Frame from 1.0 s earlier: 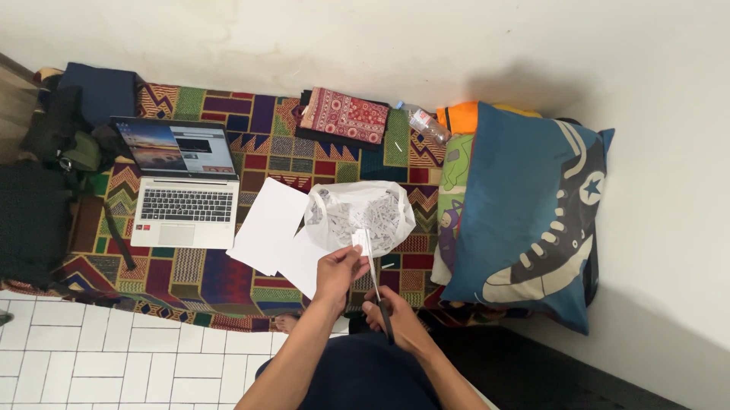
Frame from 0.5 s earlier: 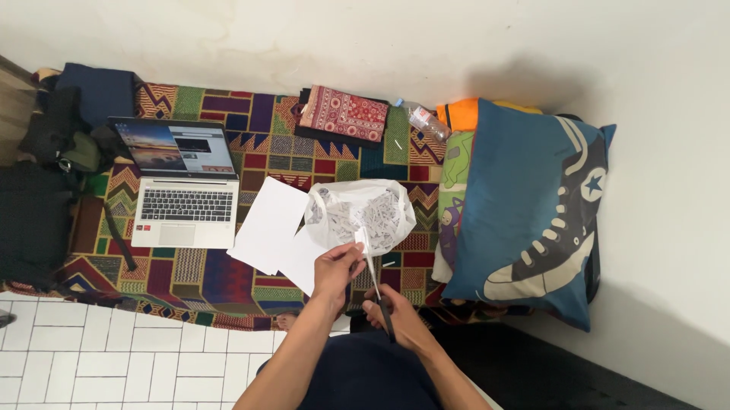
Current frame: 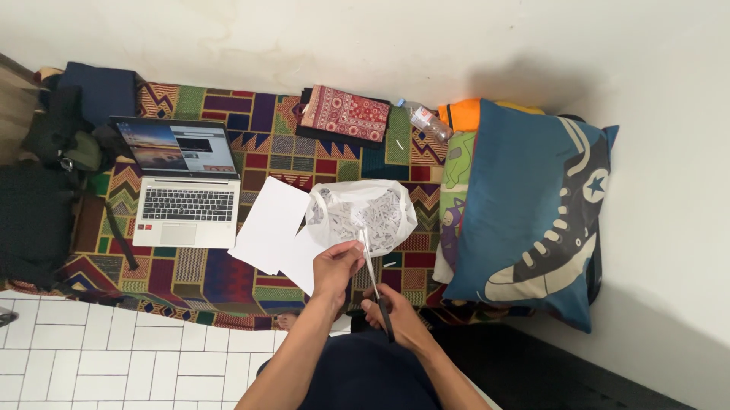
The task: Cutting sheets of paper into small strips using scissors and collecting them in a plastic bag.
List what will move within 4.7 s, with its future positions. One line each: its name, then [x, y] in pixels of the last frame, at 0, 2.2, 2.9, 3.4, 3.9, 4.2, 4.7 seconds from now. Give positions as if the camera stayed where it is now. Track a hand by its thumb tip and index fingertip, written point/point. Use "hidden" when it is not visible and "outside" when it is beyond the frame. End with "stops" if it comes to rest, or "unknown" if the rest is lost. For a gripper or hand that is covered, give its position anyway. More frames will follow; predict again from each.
black-handled scissors: [376, 289] [439, 163] [446, 285] [402, 311] [366, 333] [352, 321] [328, 279]
white plastic bag of paper shreds: [362, 215] [358, 198] [363, 214] stops
white paper sheet: [270, 223] [270, 223] [270, 223] [274, 204] [271, 215] [261, 235] [228, 254]
left hand: [359, 246]/[360, 244] [322, 220]/[287, 222] [273, 253]/[259, 274] [261, 233]/[245, 256] [267, 223]/[260, 215] [259, 255]/[253, 248] [247, 268]/[244, 270]
right hand: [364, 302]/[364, 299] [411, 179]/[425, 170] [421, 299]/[428, 294] unknown

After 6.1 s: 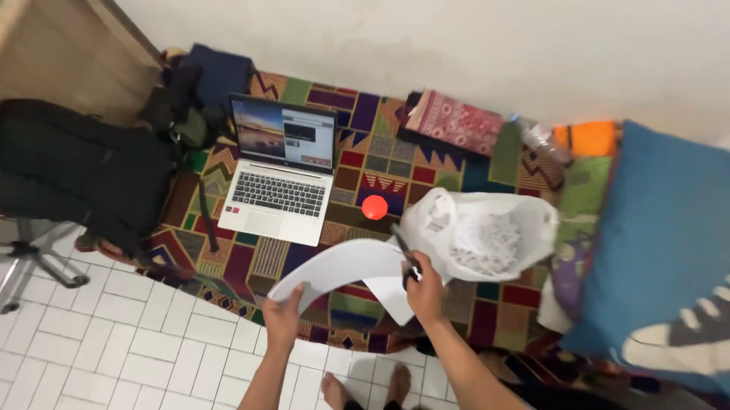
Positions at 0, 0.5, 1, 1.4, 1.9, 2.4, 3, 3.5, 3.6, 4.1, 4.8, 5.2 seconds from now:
black-handled scissors: [407, 257] [401, 272] [414, 396] [430, 339] [395, 284] [395, 265] [381, 260] [381, 256] [403, 273] [580, 216] [526, 214] [223, 340]
white plastic bag of paper shreds: [479, 235] [479, 235] [479, 235] [479, 235] [479, 235] [479, 235] [479, 235] [479, 235] [479, 235] [477, 237] [398, 291] outside
white paper sheet: [336, 264] [340, 262] [330, 272] [341, 296] [333, 297] [325, 286] [313, 284] [319, 284] [327, 278] [335, 260] stops
left hand: [298, 299]/[298, 294] [312, 295]/[311, 295] [298, 316]/[296, 312] [286, 340]/[280, 328] [287, 325]/[277, 315] [276, 305]/[271, 301] [269, 299]/[265, 295] [279, 301]/[276, 299] [287, 297]/[284, 295] [391, 258]/[374, 253] [313, 340]/[315, 303] outside
right hand: [403, 272]/[410, 261] [392, 284]/[397, 276] [406, 402]/[408, 395] [415, 353]/[427, 339] [401, 302]/[405, 281] [382, 276]/[398, 267] [373, 269]/[384, 261] [379, 269]/[388, 253] [410, 283]/[417, 263] [550, 226]/[562, 226] [494, 254]/[503, 232] [226, 375]/[224, 356]

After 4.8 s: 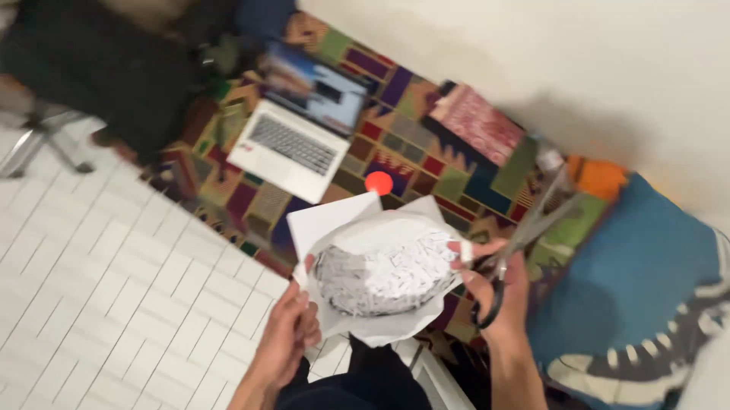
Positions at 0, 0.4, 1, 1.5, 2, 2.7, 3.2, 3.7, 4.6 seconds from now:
black-handled scissors: [510, 248] [225, 274] [167, 263] [171, 243] [166, 250] [164, 251] [180, 238] [170, 234] [188, 265]
white plastic bag of paper shreds: [382, 273] [190, 328] [179, 303] [177, 296] [178, 291] [179, 291] [189, 285] [180, 296] [202, 310]
left hand: [303, 299]/[311, 267] [94, 385]/[121, 371] [157, 351]/[162, 348] [151, 339]/[142, 333] [172, 304]/[173, 305] [206, 312]/[208, 311] [146, 327]/[108, 324] [131, 324]/[121, 318] [158, 346]/[135, 355]
right hand: [472, 272]/[486, 257] [222, 302]/[223, 287] [168, 279]/[173, 269] [174, 260]/[176, 252] [170, 266]/[170, 259] [165, 267]/[166, 258] [183, 248]/[177, 240] [180, 247]/[175, 238] [198, 276]/[191, 266]

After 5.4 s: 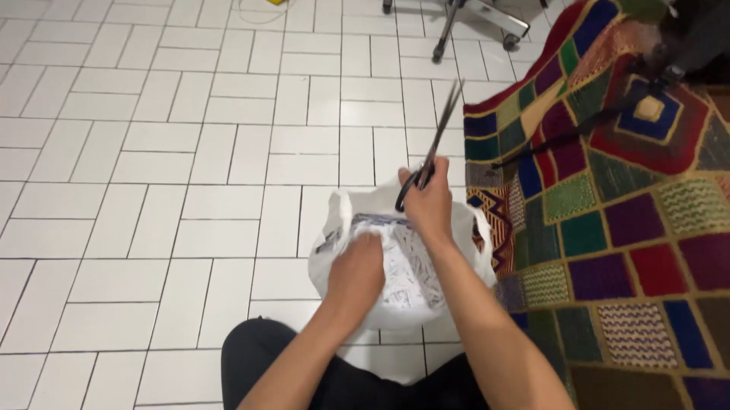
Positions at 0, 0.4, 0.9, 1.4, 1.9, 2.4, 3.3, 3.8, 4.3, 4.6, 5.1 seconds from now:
black-handled scissors: [431, 155] [417, 225] [443, 226] [416, 268] [448, 313] [528, 218] [476, 264] [421, 251] [425, 244] [435, 247] [435, 249]
white plastic bag of paper shreds: [397, 256] [393, 248] [392, 258] [395, 258] [395, 258] [397, 271] [411, 293] [411, 293] [411, 293] [409, 286] [397, 278]
left hand: [374, 262]/[377, 248] [388, 261]/[380, 225] [360, 292]/[329, 252] [374, 253]/[383, 234] [352, 255]/[304, 222] [340, 237]/[336, 207] [345, 273]/[306, 246] [416, 289]/[394, 246] [407, 288]/[374, 242] [398, 292]/[366, 242] [402, 333]/[374, 286]
right hand: [401, 170]/[422, 168] [396, 243]/[412, 219] [418, 255]/[441, 227] [394, 282]/[396, 286] [417, 327]/[444, 305] [476, 244]/[496, 232] [451, 292]/[470, 252] [408, 282]/[423, 254] [406, 279]/[425, 251] [409, 278]/[425, 253] [414, 280]/[430, 254]

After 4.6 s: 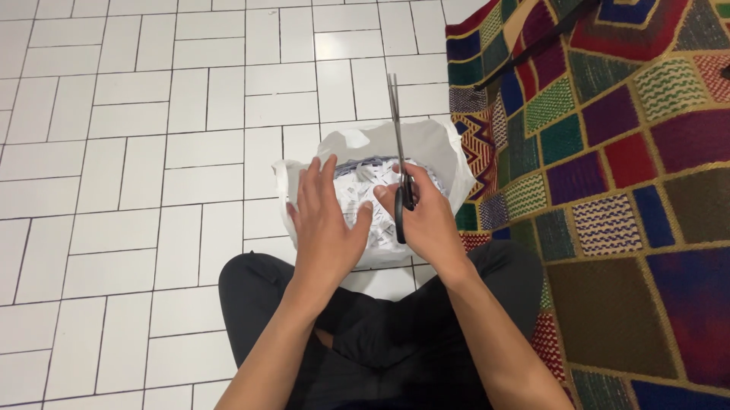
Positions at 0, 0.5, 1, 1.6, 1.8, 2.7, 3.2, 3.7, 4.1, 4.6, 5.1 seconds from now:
black-handled scissors: [400, 159] [401, 162] [412, 161] [406, 172] [409, 169] [363, 181] [376, 193] [417, 220] [387, 239] [319, 356] [269, 367]
white plastic bag of paper shreds: [372, 194] [366, 195] [355, 195] [374, 198] stops
white paper sheet: hidden hidden hidden hidden hidden outside outside outside outside [193, 203] [230, 286]
left hand: [367, 207]/[330, 159] [376, 247]/[348, 208] [300, 175]/[271, 132] [382, 238]/[372, 211] [363, 205]/[349, 176] [362, 204]/[359, 179] [661, 303]/[636, 286] outside outside [124, 312]/[136, 302] [191, 337]/[199, 337]
right hand: [376, 190]/[393, 168] [380, 192]/[399, 170] [388, 189]/[408, 165] [386, 196]/[396, 171] [386, 198]/[391, 178] [364, 232]/[370, 187] [369, 242]/[378, 203] [405, 262]/[412, 224] [374, 279]/[381, 246] [319, 400]/[325, 370] [268, 396]/[277, 390]

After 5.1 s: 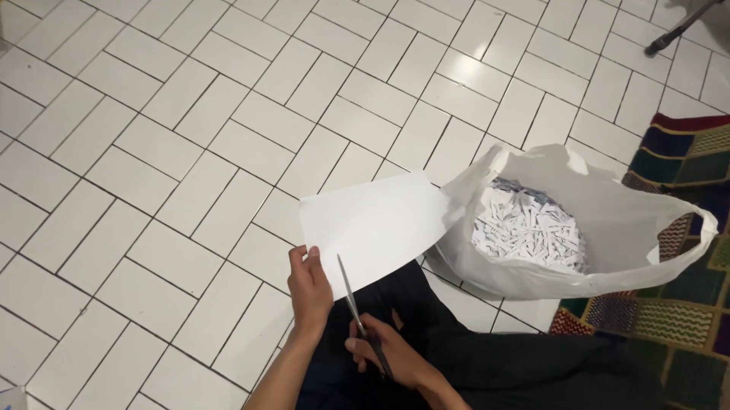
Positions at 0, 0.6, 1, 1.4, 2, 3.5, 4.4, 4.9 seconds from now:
black-handled scissors: [357, 318] [323, 319] [308, 309] [305, 306] [300, 308] [477, 250] [551, 289] [561, 292]
white paper sheet: [374, 230] [357, 243] [345, 243] [343, 252] [341, 258] [302, 244] stops
white paper strip: hidden hidden hidden hidden hidden [419, 291] [550, 246] [544, 254]
left hand: [313, 250]/[313, 253] [288, 266]/[288, 274] [282, 265]/[280, 276] [277, 270]/[277, 282] [262, 264]/[277, 275] [456, 274]/[453, 279] [567, 248]/[557, 260] [566, 255]/[557, 269]
right hand: [347, 342]/[352, 341] [309, 341]/[314, 344] [295, 327]/[302, 335] [287, 318]/[298, 329] [282, 323]/[292, 332] [463, 280]/[475, 259] [530, 312]/[534, 311] [539, 321]/[543, 304]

